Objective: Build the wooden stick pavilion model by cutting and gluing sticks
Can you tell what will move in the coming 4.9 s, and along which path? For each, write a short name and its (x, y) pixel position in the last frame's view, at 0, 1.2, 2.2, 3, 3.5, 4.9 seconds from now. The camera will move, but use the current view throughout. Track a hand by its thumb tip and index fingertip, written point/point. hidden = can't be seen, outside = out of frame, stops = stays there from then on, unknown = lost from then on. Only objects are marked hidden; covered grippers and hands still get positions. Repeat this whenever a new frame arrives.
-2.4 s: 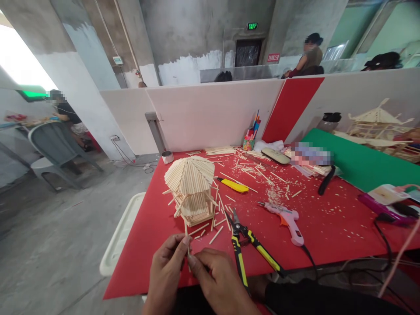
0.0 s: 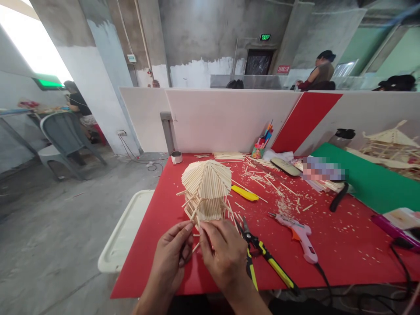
yellow and black shears: (251, 240) (251, 241) (259, 269) (245, 264) (246, 268) (244, 273)
short wooden stick: (198, 222) (229, 242) (232, 242) (235, 251) (234, 259) (228, 258)
long wooden stick: (195, 213) hidden hidden hidden hidden (205, 244)
left hand: (193, 225)/(194, 225) (228, 241)/(223, 241) (233, 244)/(227, 246) (236, 252)/(229, 251) (236, 260)/(240, 274) (226, 255)/(226, 277)
right hand: (206, 230)/(200, 223) (256, 274)/(261, 239) (256, 314)/(246, 252) (249, 306)/(249, 253) outside/(246, 256) outside/(242, 263)

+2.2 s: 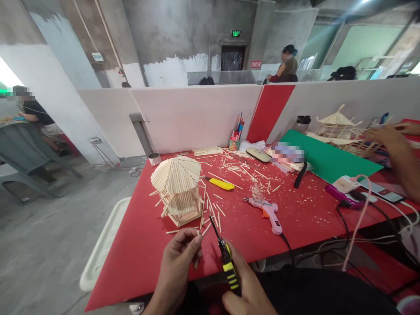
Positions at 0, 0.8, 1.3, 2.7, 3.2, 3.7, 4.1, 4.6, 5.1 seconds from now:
pink hot glue gun: (268, 209) (268, 209) (268, 209) (268, 209) (268, 209) (268, 209) (263, 206) (271, 208) (248, 208)
yellow and black shears: (224, 251) (213, 250) (212, 254) (210, 258) (211, 260) (232, 236) (230, 223) stops
short wooden stick: (199, 233) (200, 240) (198, 247) (196, 248) (196, 244) (197, 238) (177, 230) (169, 229) (167, 224)
left hand: (202, 234)/(199, 237) (203, 241)/(200, 241) (204, 248)/(208, 260) (197, 246)/(197, 266) (199, 244)/(198, 264) (200, 239)/(203, 247) (178, 234)/(184, 239) (172, 232)/(176, 236) (170, 228)/(174, 228)
right hand: (227, 292)/(220, 239) (226, 288)/(223, 240) (226, 299)/(220, 243) (226, 303)/(218, 250) (223, 301)/(216, 252) (234, 253)/(238, 230) (251, 219)/(260, 210) (271, 218)/(272, 220) unknown

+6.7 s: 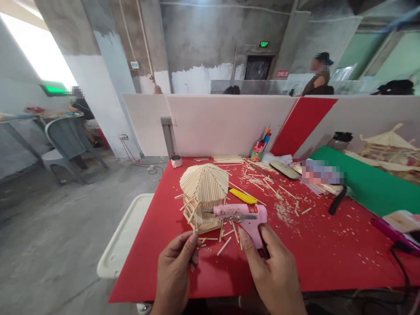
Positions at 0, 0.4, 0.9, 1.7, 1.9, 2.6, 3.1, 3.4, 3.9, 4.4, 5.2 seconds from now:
pink hot glue gun: (247, 217) (236, 231) (272, 269) (262, 251) (233, 254) (338, 241) (271, 208) (258, 200) (255, 205) (255, 195) (256, 213)
short wooden stick: (196, 230) (199, 237) (217, 248) (193, 253) (203, 269) (188, 247) (201, 246) (212, 242) (215, 244) (212, 245) (215, 248)
left hand: (198, 236)/(197, 234) (201, 242)/(201, 245) (223, 246)/(220, 254) (197, 256)/(189, 266) (206, 272)/(198, 285) (190, 254)/(190, 251) (204, 252)/(203, 250) (214, 246)/(212, 248) (218, 247)/(215, 252) (215, 249)/(212, 255) (218, 252)/(214, 259)
right hand: (242, 234)/(246, 237) (222, 243)/(212, 243) (247, 259)/(236, 259) (254, 255)/(251, 253) (228, 254)/(227, 248) (305, 241)/(300, 244) (259, 217)/(272, 209) (250, 211)/(259, 203) (252, 216)/(257, 207) (254, 206)/(256, 196) (257, 224)/(258, 213)

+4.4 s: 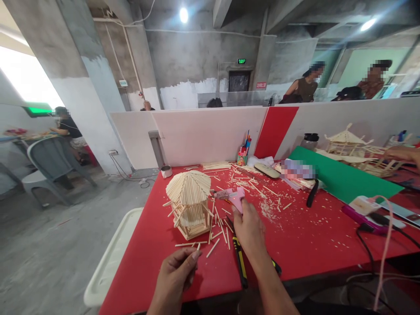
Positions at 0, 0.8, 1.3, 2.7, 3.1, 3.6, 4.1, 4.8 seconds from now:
pink hot glue gun: (234, 197) (236, 213) (236, 214) (241, 218) (239, 225) (238, 232) (233, 243) (243, 233)
short wooden stick: (198, 248) (201, 250) (201, 251) (196, 254) (194, 257) (196, 257) stops
left hand: (199, 250)/(199, 258) (202, 253)/(201, 261) (202, 254)/(202, 261) (197, 259)/(198, 266) (194, 260)/(196, 269) (197, 260)/(198, 268) stops
right hand: (237, 207)/(240, 198) (241, 224)/(242, 214) (239, 224)/(241, 216) (237, 228)/(239, 225) (236, 238)/(239, 237) (233, 242)/(239, 244) (231, 253)/(234, 251) (235, 249)/(239, 243)

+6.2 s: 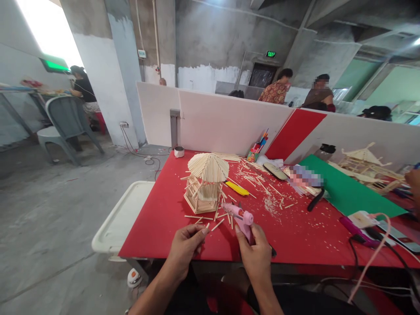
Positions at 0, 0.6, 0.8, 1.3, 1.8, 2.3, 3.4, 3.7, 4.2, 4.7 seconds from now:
pink hot glue gun: (242, 217) (229, 222) (226, 222) (219, 221) (235, 219) (236, 215) (242, 192) (242, 189) (240, 195) (243, 198)
short wooden stick: (207, 226) (207, 226) (204, 225) (197, 223) (195, 222) (195, 223) (197, 221) (198, 219) (204, 222) (200, 214)
left hand: (211, 227)/(208, 235) (210, 227)/(207, 235) (208, 226)/(205, 234) (199, 224)/(198, 233) (197, 223)/(196, 231) (197, 224)/(196, 233) (200, 222)/(198, 231) (202, 223)/(199, 230) (208, 225)/(205, 231) (203, 217)/(201, 221)
right hand: (239, 226)/(242, 220) (236, 228)/(234, 217) (234, 229)/(230, 216) (226, 229)/(222, 216) (240, 227)/(240, 215) (242, 222)/(242, 211) (241, 198)/(245, 193) (240, 197)/(245, 191) (238, 204)/(239, 200) (242, 212)/(244, 204)

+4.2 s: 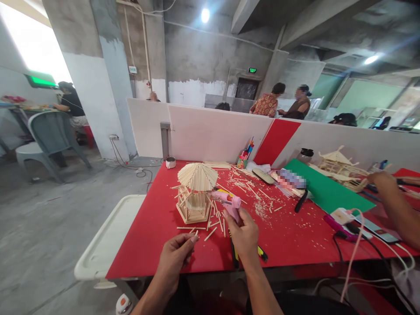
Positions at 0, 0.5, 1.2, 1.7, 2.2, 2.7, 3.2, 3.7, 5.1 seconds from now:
pink hot glue gun: (230, 203) (233, 206) (231, 201) (224, 205) (219, 207) (220, 206) (221, 206) (219, 207) hidden
short wooden stick: (196, 233) (191, 225) (183, 216) (185, 212) (185, 212) (185, 212) (185, 213) (185, 214) (263, 206)
left hand: (200, 235)/(198, 242) (194, 227)/(193, 232) (184, 219)/(184, 222) (187, 216)/(186, 217) (186, 216)/(186, 217) (185, 215)/(186, 218) (185, 215)/(186, 219) (185, 216)/(187, 219) (265, 208)/(262, 214)
right hand: (228, 212)/(230, 208) (232, 219)/(234, 212) (217, 213)/(232, 214) (217, 216)/(231, 209) stops

